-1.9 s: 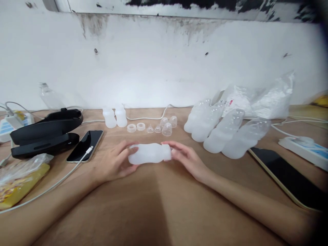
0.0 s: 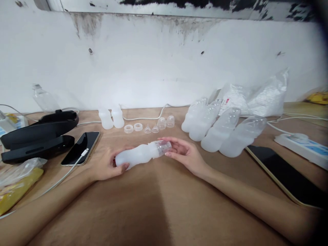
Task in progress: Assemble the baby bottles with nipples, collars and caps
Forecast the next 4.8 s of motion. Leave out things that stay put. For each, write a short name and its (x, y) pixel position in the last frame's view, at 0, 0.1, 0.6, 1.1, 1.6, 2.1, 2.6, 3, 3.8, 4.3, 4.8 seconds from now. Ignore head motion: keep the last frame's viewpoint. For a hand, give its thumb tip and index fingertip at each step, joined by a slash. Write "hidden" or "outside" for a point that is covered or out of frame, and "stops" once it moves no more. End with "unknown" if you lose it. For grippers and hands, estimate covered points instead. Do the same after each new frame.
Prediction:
frosted baby bottle with collar and nipple: (138, 155) (139, 155) (139, 160) (161, 149) (183, 124) (185, 122) stops
clear dome cap: (164, 147) (164, 147) (165, 153) (180, 132) (190, 108) (198, 104) stops
translucent screw collar: (138, 127) (138, 127) (138, 127) (138, 127) (138, 127) (138, 127) (138, 127) (138, 127) (138, 126) (143, 154) (141, 157)
clear silicone nipple: (155, 129) (155, 129) (155, 129) (155, 129) (155, 129) (155, 129) (155, 129) (155, 129) (155, 129) (155, 131) (155, 153)
left hand: (129, 163)/(135, 150) (130, 164)/(136, 151) (134, 169)/(141, 154) (141, 167)/(139, 149) (138, 162)/(141, 149) (139, 164)/(141, 150) (142, 194)/(152, 160) unknown
right hand: (166, 153)/(163, 139) (166, 154)/(162, 140) (164, 161)/(158, 146) (177, 139)/(167, 127) (181, 110)/(184, 107) (181, 110)/(179, 96) (163, 191)/(152, 164) (162, 192)/(151, 164) (155, 130)/(156, 122) (155, 131)/(156, 130) (157, 158)/(153, 152)

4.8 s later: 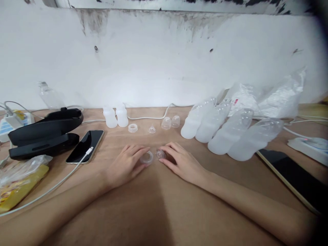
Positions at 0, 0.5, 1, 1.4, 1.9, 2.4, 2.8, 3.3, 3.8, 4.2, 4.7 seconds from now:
translucent screw collar: (147, 158) (140, 149) (145, 153) (150, 159) (150, 158) (153, 158) (153, 166) (151, 165) (151, 163) (153, 167) (151, 166)
clear silicone nipple: (160, 154) (163, 146) (160, 145) (152, 158) (150, 158) (153, 158) (153, 163) (151, 159) (151, 156) (153, 164) (151, 161)
left hand: (147, 163)/(152, 149) (143, 156)/(137, 146) (145, 162)/(141, 150) (151, 168)/(149, 157) (152, 166)/(147, 155) (151, 158)/(151, 156) (151, 161)/(149, 165) (146, 166)/(145, 165) (148, 164)/(146, 164) (152, 160)/(150, 164) (152, 168)/(148, 165)
right hand: (162, 160)/(158, 153) (164, 150)/(161, 143) (162, 151)/(160, 139) (160, 163)/(148, 159) (156, 167)/(148, 157) (155, 154)/(155, 156) (155, 161)/(156, 163) (157, 167)/(155, 165) (156, 165)/(154, 162) (155, 161)/(154, 163) (154, 169)/(154, 163)

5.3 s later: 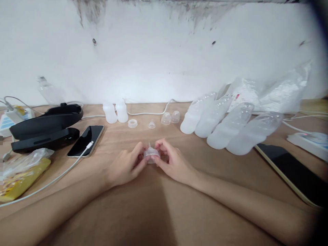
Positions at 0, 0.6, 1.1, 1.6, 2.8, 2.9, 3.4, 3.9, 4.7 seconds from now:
translucent screw collar: (151, 156) (150, 156) (150, 156) (163, 143) (163, 147) (163, 148) (164, 147) stops
clear silicone nipple: (150, 150) (155, 151) (156, 151) (168, 141) (170, 146) (170, 148) (172, 147) stops
frosted baby bottle body: (122, 111) (122, 111) (121, 111) (140, 142) (142, 150) (142, 151) (144, 148) (145, 147) (145, 145)
left hand: (147, 158)/(147, 156) (143, 146)/(141, 131) (123, 112)/(121, 99) (145, 150)/(142, 138) (143, 157)/(144, 144) (143, 158)/(144, 144) (137, 146)/(140, 138) (138, 151)/(139, 140) (137, 147)/(137, 131)
right hand: (153, 157)/(156, 153) (153, 162)/(154, 142) (154, 162)/(152, 142) (166, 144)/(163, 134) (162, 154)/(159, 140) (161, 154)/(159, 142) (163, 151)/(162, 141) stops

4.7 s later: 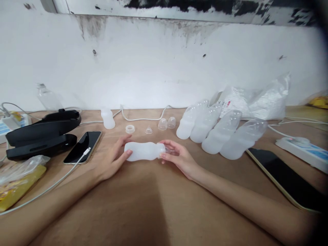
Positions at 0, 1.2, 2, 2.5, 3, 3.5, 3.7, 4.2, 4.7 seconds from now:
translucent screw collar: (161, 150) (159, 149) (144, 131) (138, 127) (142, 135) (152, 147) (153, 152) (160, 145) hidden
clear silicone nipple: (168, 150) (166, 149) (151, 129) (144, 127) (149, 132) (159, 147) (160, 152) hidden hidden
frosted baby bottle body: (142, 151) (139, 151) (128, 138) (122, 136) (126, 140) (133, 149) (133, 151) (140, 149) (168, 142)
clear dome cap: (171, 122) (171, 122) (165, 124) (159, 127) (160, 142) (163, 147) (164, 152) (172, 142) (193, 129)
left hand: (134, 153)/(134, 137) (134, 158)/(133, 143) (124, 140)/(124, 135) (115, 134)/(120, 136) (118, 135)/(124, 139) (129, 145)/(130, 143) (131, 149)/(129, 145) (137, 152)/(136, 142) (139, 154)/(144, 148)
right hand: (159, 154)/(159, 145) (162, 144)/(156, 139) (157, 124)/(157, 121) (160, 134)/(158, 122) (167, 144)/(161, 139) (163, 153)/(159, 138) (162, 158)/(158, 143) (169, 152)/(163, 136) unknown

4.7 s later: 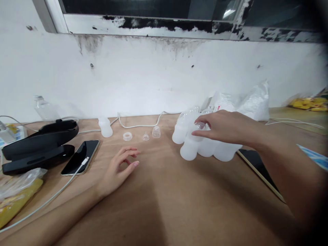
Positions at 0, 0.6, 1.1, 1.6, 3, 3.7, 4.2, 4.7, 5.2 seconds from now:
frosted baby bottle body: (164, 148) (191, 139) (190, 139) stops
clear dome cap: (185, 135) (202, 123) (201, 123) (200, 119) stops
translucent screw collar: (127, 136) (127, 136) (127, 136) (127, 136) (127, 136) (134, 150) (135, 155) (139, 157) (139, 159)
clear silicone nipple: (146, 137) (146, 137) (146, 137) (146, 137) (146, 137) (145, 137) (150, 149) (144, 153) (139, 157)
left hand: (136, 161)/(141, 155) (137, 162)/(142, 157) (138, 162)/(141, 158) (138, 162)/(141, 158) (143, 189)/(149, 167) (136, 153)/(138, 151) (138, 160)/(136, 148) (142, 165)/(139, 152) (142, 166)/(140, 153)

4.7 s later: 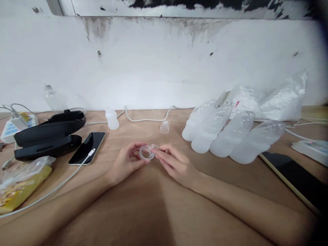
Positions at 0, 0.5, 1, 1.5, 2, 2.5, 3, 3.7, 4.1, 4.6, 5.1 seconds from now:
translucent screw collar: (147, 152) (147, 154) (150, 155) (152, 163) (148, 157) (149, 160) (153, 156) (150, 156) (151, 157) stops
clear silicone nipple: (154, 148) (148, 153) (150, 155) (152, 161) (149, 152) (149, 154) (153, 155) (149, 151) (150, 152) (152, 155) (150, 153)
left hand: (150, 160)/(147, 147) (150, 162)/(148, 148) (151, 162)/(150, 147) (152, 157)/(151, 157) (147, 158)/(145, 155) (146, 160)/(144, 160) (153, 153)/(149, 155) (148, 157)/(145, 155) (148, 155)/(146, 156) (149, 156)/(150, 159) (147, 158)/(147, 158)
right hand: (162, 157)/(149, 148) (156, 165)/(144, 157) (150, 154)/(147, 154) (150, 157)/(153, 160) (153, 161)/(153, 156) (155, 163)/(154, 159) (153, 152)/(155, 153) (151, 160)/(154, 153) (152, 158)/(156, 153) (154, 158)/(156, 157) (152, 161)/(156, 156)

